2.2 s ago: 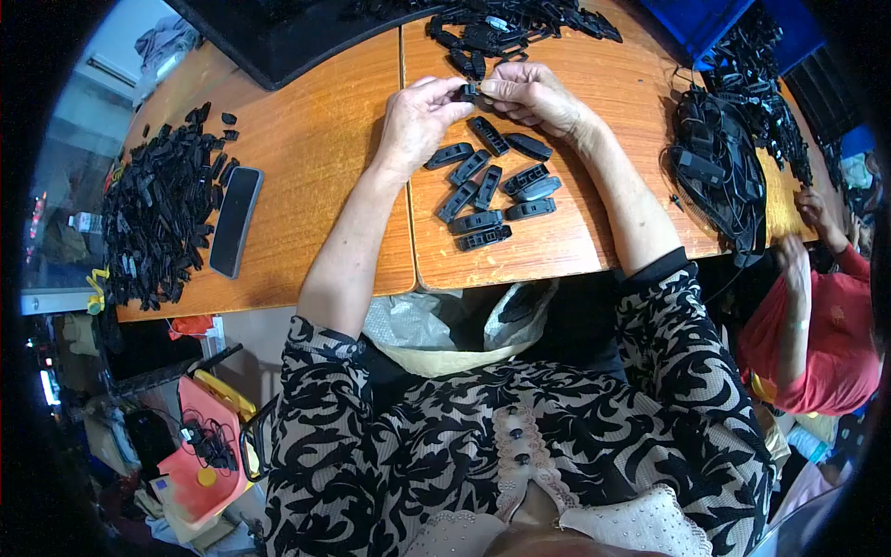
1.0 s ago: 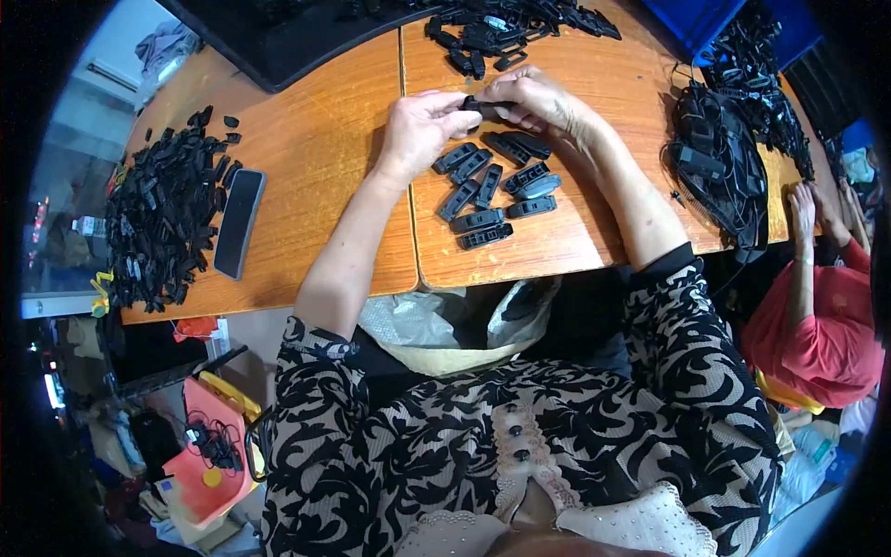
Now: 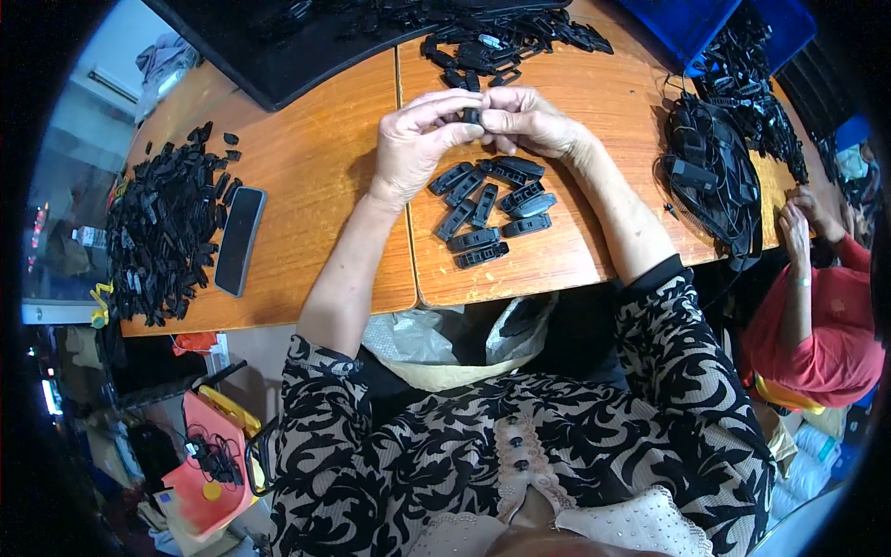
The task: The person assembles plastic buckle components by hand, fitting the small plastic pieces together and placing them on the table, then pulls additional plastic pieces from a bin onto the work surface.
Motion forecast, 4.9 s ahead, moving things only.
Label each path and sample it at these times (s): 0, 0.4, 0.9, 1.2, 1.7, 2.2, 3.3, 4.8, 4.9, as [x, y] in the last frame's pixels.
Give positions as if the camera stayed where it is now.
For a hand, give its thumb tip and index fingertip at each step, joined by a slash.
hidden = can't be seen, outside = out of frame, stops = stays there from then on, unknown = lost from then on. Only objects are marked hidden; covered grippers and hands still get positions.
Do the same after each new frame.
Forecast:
black plastic buckle body: [472, 116] [479, 118] [459, 108] [462, 108] [464, 109] hidden hidden [461, 156] [461, 156]
left hand: [471, 128]/[473, 100] [479, 134]/[484, 102] [454, 112]/[465, 96] [474, 119]/[468, 82] [465, 119]/[468, 83] [459, 93]/[472, 71] [476, 93]/[489, 75] [439, 104]/[435, 98] [438, 109]/[436, 102]
right hand: [477, 118]/[474, 125] [485, 127]/[461, 110] [457, 127]/[449, 107] [458, 122]/[451, 99] [460, 128]/[451, 106] [483, 106]/[476, 83] [507, 78]/[508, 68] [493, 101]/[499, 93] [494, 103]/[500, 95]

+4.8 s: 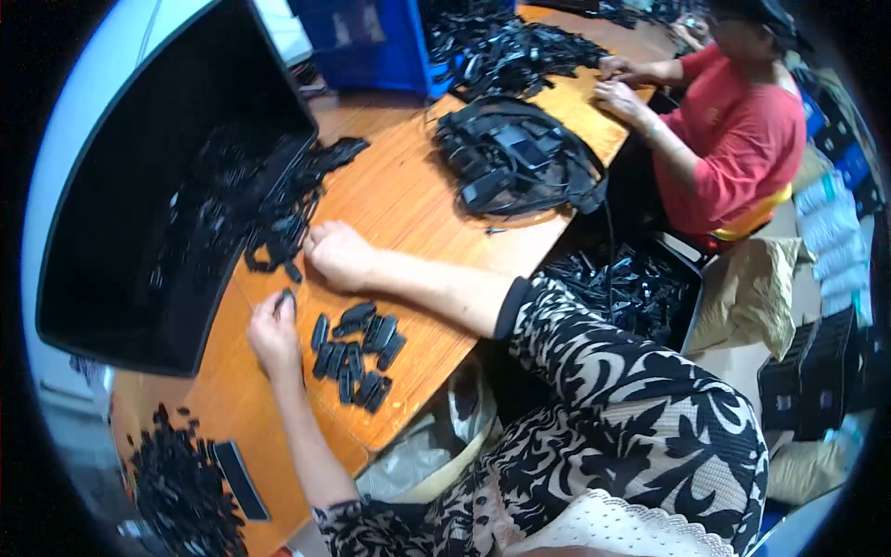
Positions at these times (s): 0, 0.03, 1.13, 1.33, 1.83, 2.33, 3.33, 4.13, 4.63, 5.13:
black plastic buckle body: [285, 299] [289, 298] [296, 307] [297, 307] [291, 309] [308, 310] [341, 313] stops
black plastic buckle body: hidden hidden hidden hidden hidden hidden [284, 310] [287, 322] [279, 317] [308, 334]
black plastic buckle frame: hidden hidden hidden hidden hidden hidden [290, 283] [318, 292] hidden hidden
left hand: [288, 297]/[284, 292] [291, 300]/[288, 294] [313, 304]/[303, 287] [314, 304]/[305, 284] [306, 310]/[299, 290] [274, 297]/[269, 274] [293, 308]/[286, 296] [311, 302]/[304, 285] [305, 300]/[295, 281] [303, 261]/[300, 250]
right hand: [322, 262]/[322, 250] [324, 262]/[324, 251] [303, 288]/[319, 294] [304, 291]/[322, 293] [299, 298]/[319, 292] [310, 296]/[329, 294] [295, 283]/[300, 285] [311, 294]/[326, 297] [299, 295]/[313, 299] [347, 213]/[324, 204]

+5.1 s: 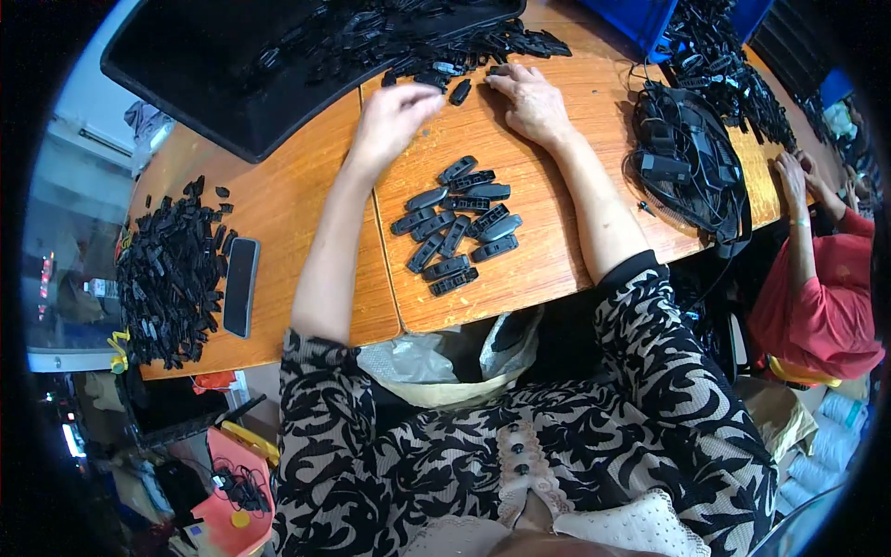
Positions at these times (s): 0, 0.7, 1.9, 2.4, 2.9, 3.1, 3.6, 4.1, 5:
black plastic buckle body: [461, 92] [420, 134] [427, 144] [430, 145] [427, 146] [423, 138] [436, 157] stops
black plastic buckle frame: [497, 72] [455, 98] [437, 141] [438, 147] hidden hidden hidden hidden hidden
black plastic buckle body: hidden hidden hidden hidden hidden hidden hidden [407, 95] [408, 126]
black plastic buckle frame: hidden hidden hidden hidden hidden hidden [553, 46] [547, 47] [459, 113]
left hand: [445, 113]/[444, 102] [416, 139]/[429, 117] [424, 142]/[432, 128] [427, 144]/[435, 128] [422, 152]/[429, 136] [423, 143]/[431, 129] [426, 172]/[445, 147] [396, 105]/[404, 84] [418, 135]/[413, 121]
right hand: [508, 98]/[490, 76] [456, 104]/[463, 98] [435, 134]/[439, 145] [433, 135]/[443, 147] [428, 136]/[438, 147] [426, 140]/[433, 157] [534, 68]/[539, 42] [527, 70]/[527, 50] [473, 118]/[476, 109]

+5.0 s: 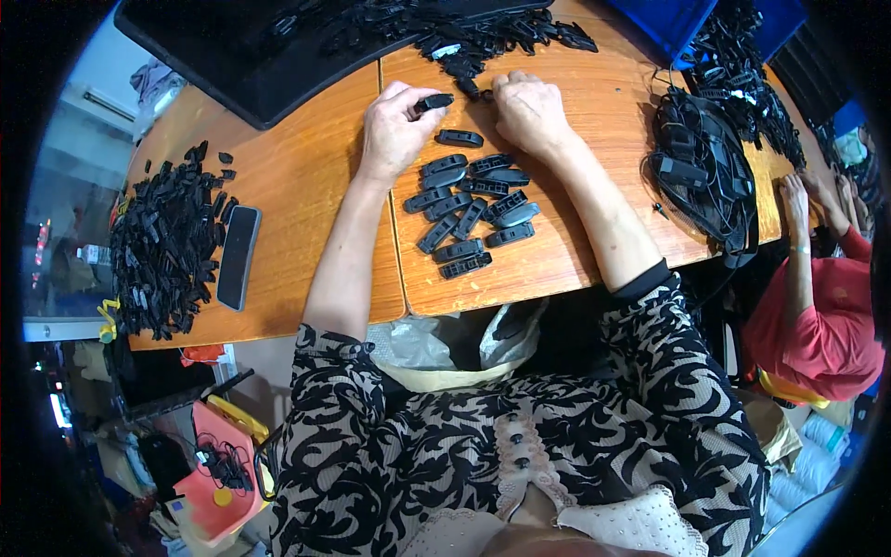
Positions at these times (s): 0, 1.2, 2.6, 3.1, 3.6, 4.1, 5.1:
black plastic buckle body: [433, 102] [446, 111] [475, 139] stops
black plastic buckle body: [468, 88] [468, 88] [431, 103] [436, 103] [444, 112] [449, 114] [447, 119]
black plastic buckle frame: hidden hidden [508, 66] [497, 72] [471, 93] [465, 102] hidden
left hand: [444, 112]/[439, 97] [454, 124]/[452, 114] [436, 116]/[438, 93] [434, 111]/[443, 91] [437, 116]/[451, 103] stops
right hand: [499, 102]/[503, 93] [451, 106]/[469, 119] [515, 79]/[509, 66] [510, 95]/[513, 78] [461, 105]/[465, 103] [459, 109]/[469, 122] [450, 113]/[463, 126]

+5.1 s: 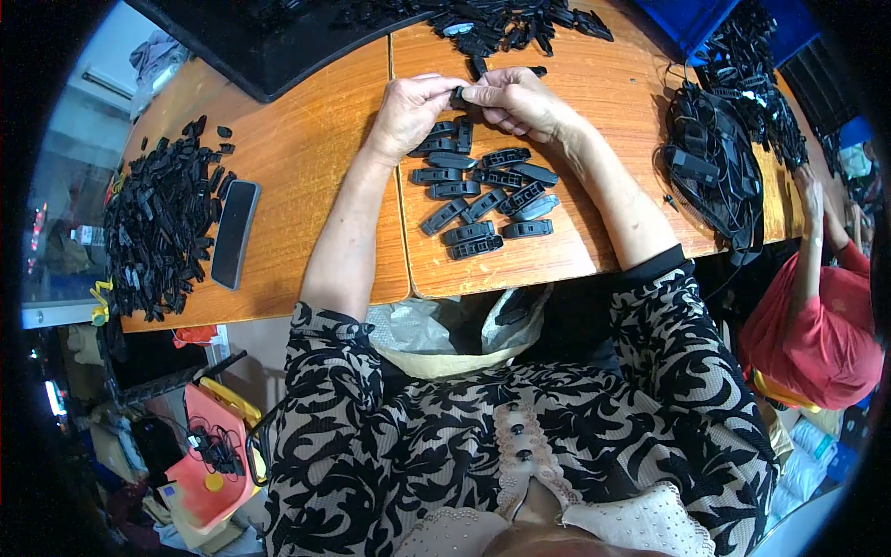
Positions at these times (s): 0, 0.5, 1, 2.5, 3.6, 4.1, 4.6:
black plastic buckle body: [458, 97] [461, 97] [475, 135] [527, 140] [527, 140] hidden hidden
black plastic buckle body: [477, 65] [477, 65] [477, 65] [457, 91] [470, 98] [459, 126] [479, 134]
black plastic buckle frame: hidden hidden hidden [483, 78] [479, 101] hidden hidden
black plastic buckle frame: [533, 71] [533, 71] [533, 71] [533, 71] [533, 71] [533, 71] [515, 69]
left hand: [450, 97]/[469, 85] [454, 98]/[470, 86] [450, 85]/[475, 61] [444, 91]/[461, 71] [459, 100]/[469, 89] [449, 62]/[449, 49] [469, 64]/[451, 46]
right hand: [463, 91]/[475, 105] [467, 93]/[474, 109] [462, 106]/[482, 124] [475, 79]/[474, 74] [471, 94]/[486, 105] [452, 126]/[474, 128] [523, 76]/[524, 62]

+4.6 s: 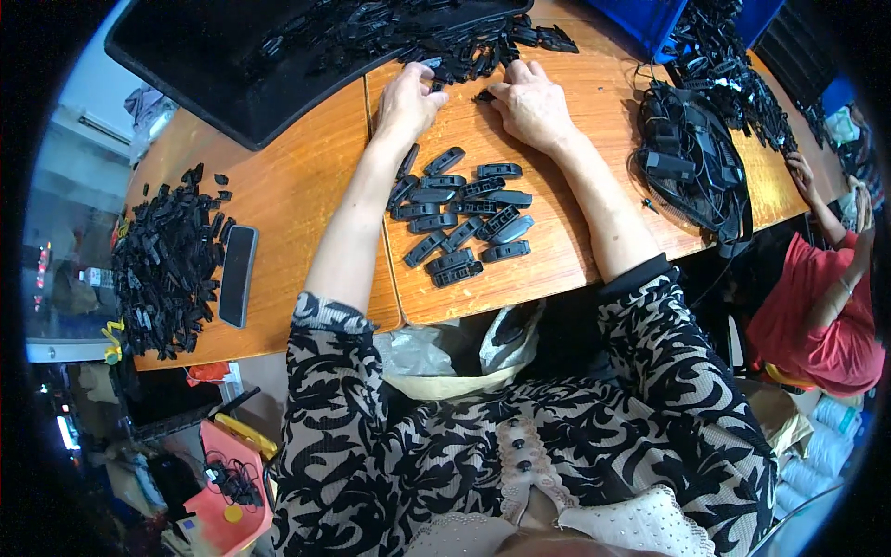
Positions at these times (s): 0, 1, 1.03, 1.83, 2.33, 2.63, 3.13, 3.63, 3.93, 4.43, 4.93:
black plastic buckle body: [436, 86] [441, 118] [443, 117] [457, 129] [463, 156] stops
black plastic buckle frame: [484, 96] [455, 125] [457, 124] hidden hidden hidden hidden hidden hidden hidden hidden
black plastic buckle body: hidden hidden hidden hidden [448, 77] [447, 88] [434, 106] [452, 110] [449, 115] [445, 121] [442, 138]
black plastic buckle frame: hidden hidden hidden hidden [501, 96] [488, 100] [464, 104] [465, 111] [461, 119] hidden hidden
left hand: [444, 95]/[426, 79] [446, 128]/[451, 108] [448, 128]/[452, 108] [451, 142]/[452, 122] [444, 92]/[442, 77] [439, 90]/[443, 73] [443, 113]/[424, 99] [455, 128]/[449, 106] [455, 130]/[450, 108] [449, 131]/[448, 110] [444, 153]/[456, 129]
right hand: [496, 101]/[496, 86] [448, 115]/[454, 127] [448, 116]/[453, 127] [449, 120]/[457, 126] [512, 100]/[499, 88] [509, 97]/[482, 79] [477, 109]/[470, 98] [463, 100]/[466, 110] [456, 107]/[466, 121] [453, 111]/[472, 124] [454, 148]/[465, 152]

